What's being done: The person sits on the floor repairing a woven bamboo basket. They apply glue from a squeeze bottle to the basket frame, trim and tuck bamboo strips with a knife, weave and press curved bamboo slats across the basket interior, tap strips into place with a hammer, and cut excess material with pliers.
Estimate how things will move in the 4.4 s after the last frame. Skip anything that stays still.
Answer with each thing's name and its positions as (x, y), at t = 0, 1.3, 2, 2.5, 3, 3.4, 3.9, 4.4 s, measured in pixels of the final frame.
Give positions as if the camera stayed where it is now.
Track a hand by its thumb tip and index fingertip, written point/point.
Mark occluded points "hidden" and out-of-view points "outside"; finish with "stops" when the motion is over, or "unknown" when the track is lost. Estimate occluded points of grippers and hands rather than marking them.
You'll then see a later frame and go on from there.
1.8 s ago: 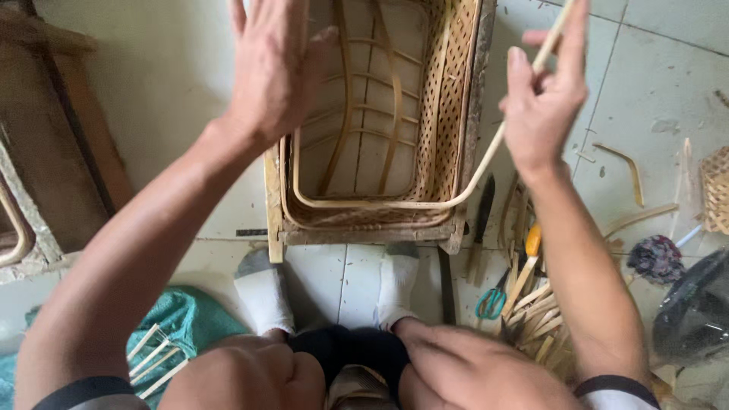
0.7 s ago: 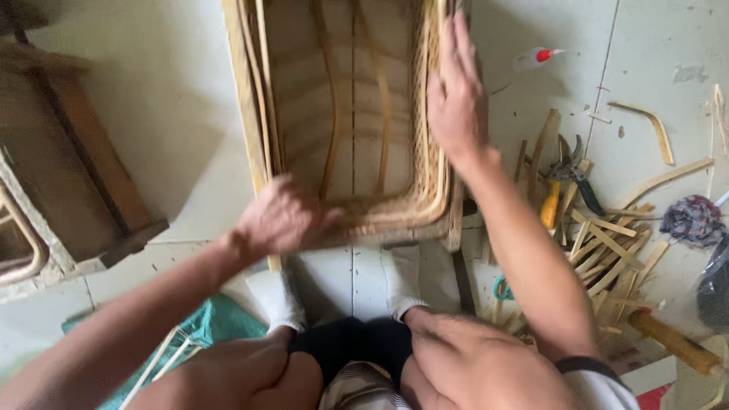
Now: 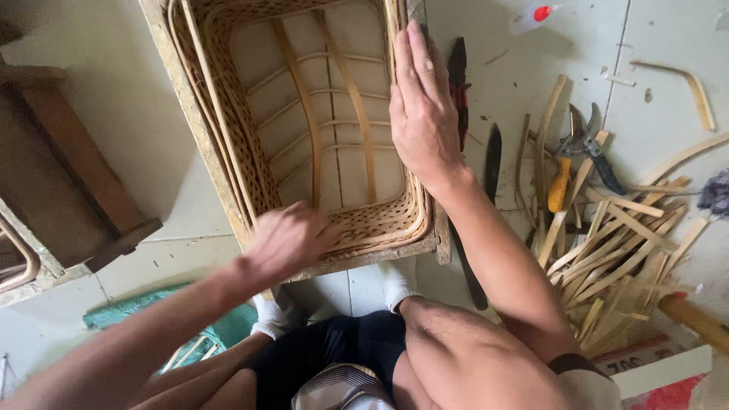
long rattan rim hoop: (353, 249) (339, 253) (346, 250) (348, 252) (358, 244) (367, 237) (351, 241) (354, 239)
left hand: (349, 228)/(328, 233) outside outside outside unknown
right hand: (396, 86)/(402, 33) (394, 98)/(402, 41) (379, 25)/outside outside (350, 83)/(370, 84) (311, 273)/(295, 236) (276, 118)/(267, 77) unknown

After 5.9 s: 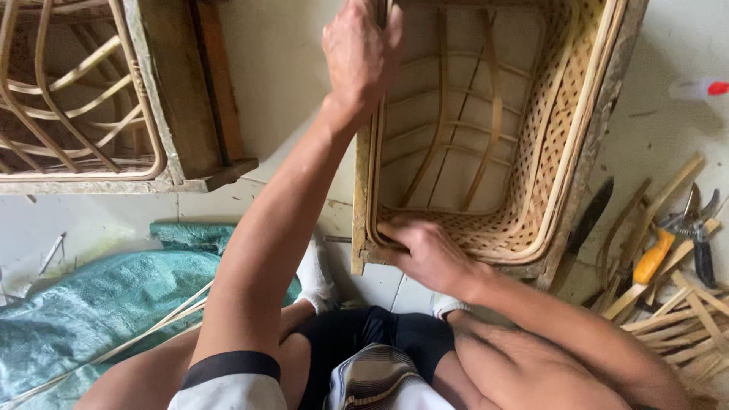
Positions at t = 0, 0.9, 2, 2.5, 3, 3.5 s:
woven basket in wooden mould frame: (478, 125) (478, 125) (471, 127) (468, 129) (458, 131) (469, 134)
long rattan rim hoop: (473, 256) (478, 260) (447, 258) (446, 257) (418, 261) (430, 261)
left hand: (398, 8)/(376, 11) (399, 7)/(385, 18) outside outside outside outside
right hand: (373, 247)/(378, 225) (392, 268)/(391, 233) outside outside outside (629, 248)/(714, 248)

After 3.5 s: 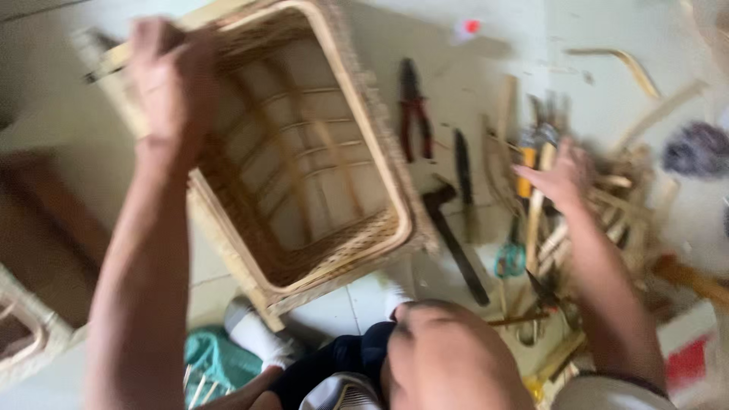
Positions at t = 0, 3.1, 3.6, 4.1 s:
pruning shears with yellow and black handles: (539, 137) (523, 87) (514, 140) (514, 140)
left hand: (197, 57)/(203, 56) (207, 54)/(232, 20) (247, 46)/(238, 40) (247, 52)/(227, 35)
right hand: (512, 165)/(570, 131) (489, 109)/(508, 77) (508, 117)/(543, 85) (245, 21)/(252, 37)

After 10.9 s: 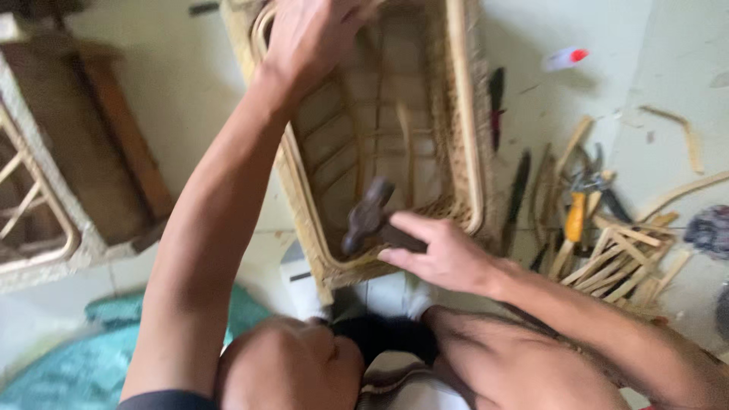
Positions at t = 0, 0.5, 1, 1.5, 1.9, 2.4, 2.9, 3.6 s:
woven basket in wooden mould frame: (370, 131) (371, 127) (355, 140) (358, 135) (361, 136) (363, 131) (353, 137) (353, 144)
long rattan rim hoop: (370, 257) (407, 251) (407, 256) (413, 258) (413, 256) (392, 260) (390, 262) (383, 268)
dark hammer: (393, 228) (510, 46) (521, 128) (509, 138) (511, 158) stops
left hand: (366, 13)/(362, 10) (359, 21)/(355, 13) (332, 34)/(323, 33) (336, 34)/(326, 34) (342, 35)/(328, 34) (337, 43)/(332, 40) (327, 48)/(318, 42) (328, 37)/outside
right hand: (390, 257)/(385, 232) outside (512, 126)/(519, 109) (505, 132)/(512, 112) (433, 131)/(428, 128) (281, 174)/(278, 164) (280, 185)/(277, 181) (417, 94)/(387, 90)

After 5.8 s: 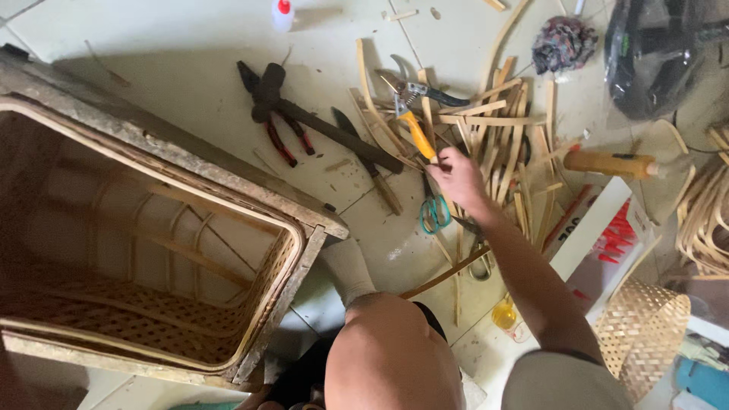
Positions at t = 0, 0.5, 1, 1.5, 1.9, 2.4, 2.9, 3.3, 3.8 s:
woven basket in wooden mould frame: hidden (140, 229) (113, 236) (122, 232) (123, 232) (132, 226) (118, 230) (120, 229) (133, 233)
long rattan rim hoop: hidden (273, 297) (267, 289) (264, 288) (257, 287) (255, 287) (243, 287) (246, 284) (259, 286)
short bent bamboo strip: (428, 114) (432, 124) (471, 121) (424, 100) (213, 162) (203, 159) (186, 166) (195, 168) (226, 174)
right hand: (434, 164)/(438, 159) (423, 134)/(435, 114) (456, 133)/(461, 120) (390, 64)/(372, 24) (47, 106)/(98, 127) (68, 126)/(37, 106) (56, 157)/(24, 135) (70, 161)/(41, 142) (94, 172)/(49, 131)

